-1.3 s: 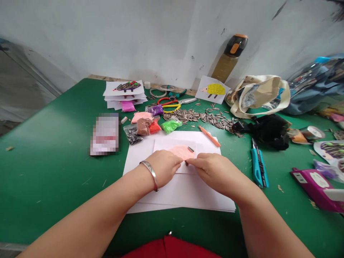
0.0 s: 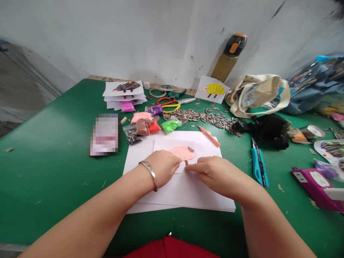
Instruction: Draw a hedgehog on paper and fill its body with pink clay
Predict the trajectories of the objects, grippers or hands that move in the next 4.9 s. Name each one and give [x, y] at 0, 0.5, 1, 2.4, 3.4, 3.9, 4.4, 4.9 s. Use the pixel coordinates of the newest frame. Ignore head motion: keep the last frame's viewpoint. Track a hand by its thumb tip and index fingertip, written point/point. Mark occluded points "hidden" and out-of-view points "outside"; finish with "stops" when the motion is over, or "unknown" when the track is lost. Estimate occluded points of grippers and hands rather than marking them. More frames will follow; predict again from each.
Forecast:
right hand: [200, 171]/[190, 178] [195, 164]/[186, 167] [198, 165]/[187, 168] [198, 168]/[189, 173] [192, 163]/[197, 166] [192, 163]/[198, 168] [202, 169]/[190, 171] [203, 168]/[190, 171]

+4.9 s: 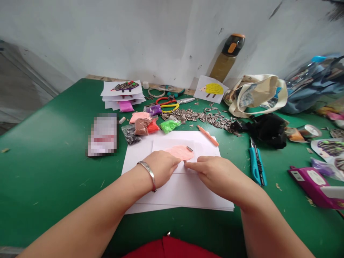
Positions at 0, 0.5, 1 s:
right hand: [202, 168]/[189, 171] [201, 168]/[187, 169] [201, 166]/[185, 163]

